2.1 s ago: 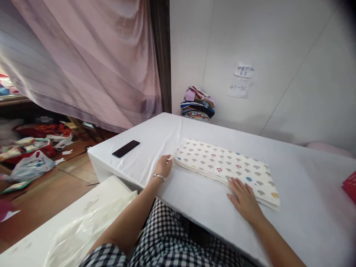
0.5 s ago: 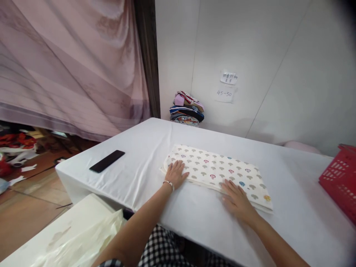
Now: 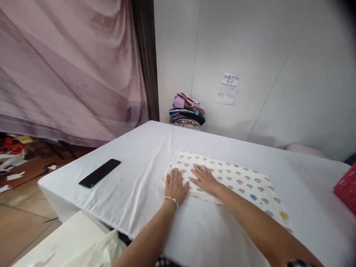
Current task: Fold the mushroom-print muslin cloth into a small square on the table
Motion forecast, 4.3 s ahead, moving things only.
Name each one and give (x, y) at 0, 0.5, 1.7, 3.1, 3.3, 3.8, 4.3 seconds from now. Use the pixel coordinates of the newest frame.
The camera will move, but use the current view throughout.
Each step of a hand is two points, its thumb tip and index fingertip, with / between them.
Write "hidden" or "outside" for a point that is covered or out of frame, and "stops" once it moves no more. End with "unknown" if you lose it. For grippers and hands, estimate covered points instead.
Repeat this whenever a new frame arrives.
mushroom-print muslin cloth: (227, 180) (226, 179) (212, 177) (209, 176) (206, 175) stops
left hand: (187, 182)/(181, 172) (186, 183)/(181, 173) (185, 180)/(181, 171) (229, 211)/(235, 196) (229, 211)/(234, 197) (230, 209)/(234, 197) (230, 207)/(233, 196)

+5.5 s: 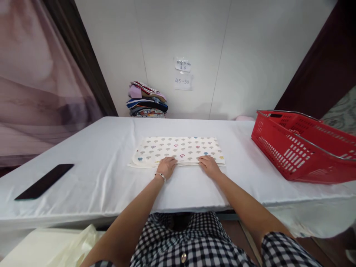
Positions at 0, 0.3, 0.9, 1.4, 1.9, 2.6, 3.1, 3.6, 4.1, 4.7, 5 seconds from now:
left hand: (175, 164)/(178, 162) (176, 162)/(177, 162) (178, 164)/(180, 162) (173, 163)/(178, 161) (166, 163)/(170, 162) (160, 165)/(165, 159) (162, 161)/(166, 161) (173, 168)/(173, 170) (173, 165)/(175, 166) (172, 165)/(175, 164) (172, 163)/(174, 163)
right hand: (200, 162)/(196, 161) (200, 162)/(197, 161) (199, 165)/(196, 160) (200, 163)/(197, 161) (196, 165)/(194, 161) (188, 164)/(187, 163) (187, 163)/(186, 163) (187, 161)/(187, 162) (187, 161)/(187, 162) (187, 165)/(184, 162) (185, 165)/(182, 158)

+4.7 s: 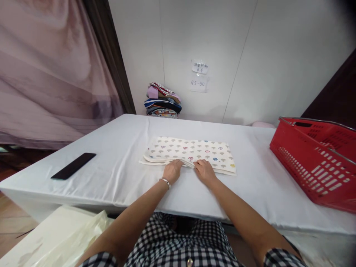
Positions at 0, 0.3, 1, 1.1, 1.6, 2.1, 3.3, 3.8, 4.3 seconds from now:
mushroom-print muslin cloth: (189, 152) (190, 152) (194, 155) stops
left hand: (180, 165)/(183, 165) (181, 164)/(183, 164) (172, 169)/(175, 170) (171, 169)/(174, 170) (171, 168)/(173, 169) (156, 165)/(161, 163) (149, 164)/(145, 161) (148, 167)/(137, 161) (148, 165)/(134, 162)
right hand: (195, 168)/(193, 164) (193, 168)/(191, 160) (197, 168)/(192, 162) (197, 168)/(192, 162) (183, 165)/(179, 159) (183, 165)/(179, 158) (153, 162)/(152, 158) (153, 162)/(152, 163) (152, 163)/(150, 161)

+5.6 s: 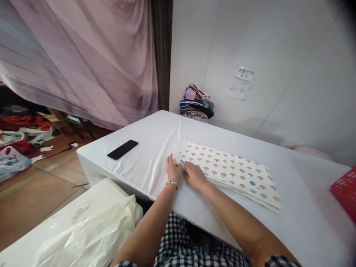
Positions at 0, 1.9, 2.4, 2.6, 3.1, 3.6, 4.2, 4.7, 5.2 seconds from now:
mushroom-print muslin cloth: (228, 171) (219, 168) (220, 169) (233, 170) (246, 175) (249, 177) (248, 177) (235, 177) (238, 176)
left hand: (180, 164)/(171, 154) (179, 157)/(167, 152) (181, 150)/(171, 142) (217, 146)/(213, 130) (262, 203)/(282, 197) (226, 187)/(235, 177) (224, 184)/(228, 174) (207, 165)/(213, 159) (203, 165)/(206, 161)
right hand: (187, 173)/(183, 164) (247, 180)/(247, 170) (218, 170)/(219, 163) (219, 169)/(219, 162) (282, 189)/(263, 185) (266, 184)/(262, 178) (274, 192)/(276, 185) (253, 199)/(254, 188) (230, 184)/(228, 185)

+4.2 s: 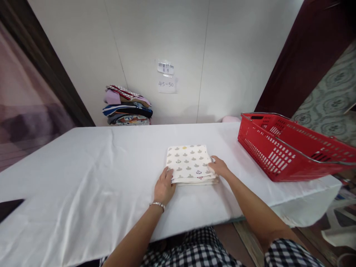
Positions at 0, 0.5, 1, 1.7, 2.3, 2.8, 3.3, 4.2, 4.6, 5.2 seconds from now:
mushroom-print muslin cloth: (190, 163) (180, 170) (180, 168) (179, 168) (179, 169) (180, 169) (179, 168) (171, 168) (173, 166) (175, 167)
left hand: (172, 182)/(173, 170) (151, 173)/(156, 164) (146, 176)/(150, 169) (142, 175)/(147, 172) (146, 181)/(148, 171) (151, 179)/(150, 180) (154, 183)/(159, 172) (181, 187)/(181, 178) (191, 192)/(189, 178) (176, 194)/(183, 181)
right hand: (210, 164)/(211, 157) (195, 181)/(196, 170) (172, 181)/(172, 182) (163, 181)/(163, 184) (166, 188)/(164, 184) (174, 184)/(170, 183) (184, 193)/(180, 190) (191, 158)/(190, 152) (195, 158)/(194, 156) (197, 165)/(196, 161)

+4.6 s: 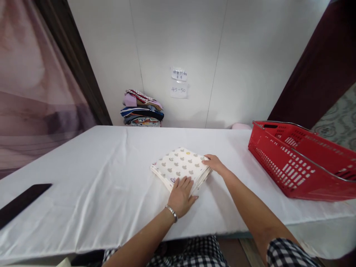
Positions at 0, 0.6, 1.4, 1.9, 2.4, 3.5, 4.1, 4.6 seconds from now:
mushroom-print muslin cloth: (181, 168) (182, 169) (174, 169) (173, 170) stops
left hand: (196, 196)/(195, 182) (181, 196)/(189, 184) (180, 197)/(187, 187) (149, 192)/(156, 182) (150, 192)/(154, 182) (155, 167)/(153, 165) (153, 166)/(153, 166) (152, 165)/(152, 165)
right hand: (203, 162)/(202, 160) (204, 170)/(203, 165) (202, 165)/(199, 156) (197, 181)/(197, 174) (199, 184)/(199, 175) (201, 186)/(200, 173) stops

